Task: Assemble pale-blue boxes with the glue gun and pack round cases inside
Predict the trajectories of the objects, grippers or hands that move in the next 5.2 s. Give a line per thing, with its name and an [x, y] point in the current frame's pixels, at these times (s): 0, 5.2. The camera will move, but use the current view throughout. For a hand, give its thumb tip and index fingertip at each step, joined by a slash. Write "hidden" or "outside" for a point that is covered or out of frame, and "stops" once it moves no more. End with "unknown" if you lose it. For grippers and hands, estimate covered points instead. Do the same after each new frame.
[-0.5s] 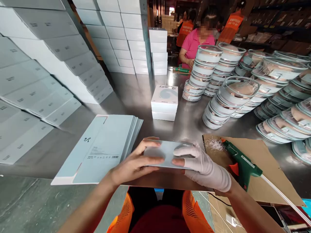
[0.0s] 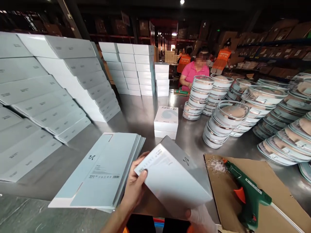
pale-blue box: [173, 178] [166, 111]
pale-blue box: [98, 168] [174, 216]
left hand: [141, 166]/[143, 156] [158, 223]/[159, 201]
right hand: [193, 207]/[180, 170] [242, 197]/[247, 204]

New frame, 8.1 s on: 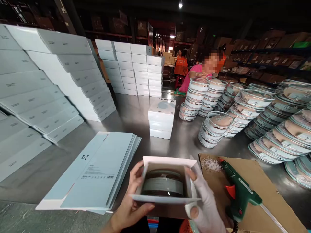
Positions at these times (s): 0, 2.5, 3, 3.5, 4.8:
pale-blue box: [166, 191] [172, 182] [169, 177] [168, 182] [183, 120]
green glue gun: [240, 189] [208, 193] [243, 185] [240, 179] [249, 189]
right hand: [193, 206]/[186, 171] [196, 188]/[195, 194] [238, 187]/[228, 188] [221, 185]/[228, 162] [186, 144]/[197, 124]

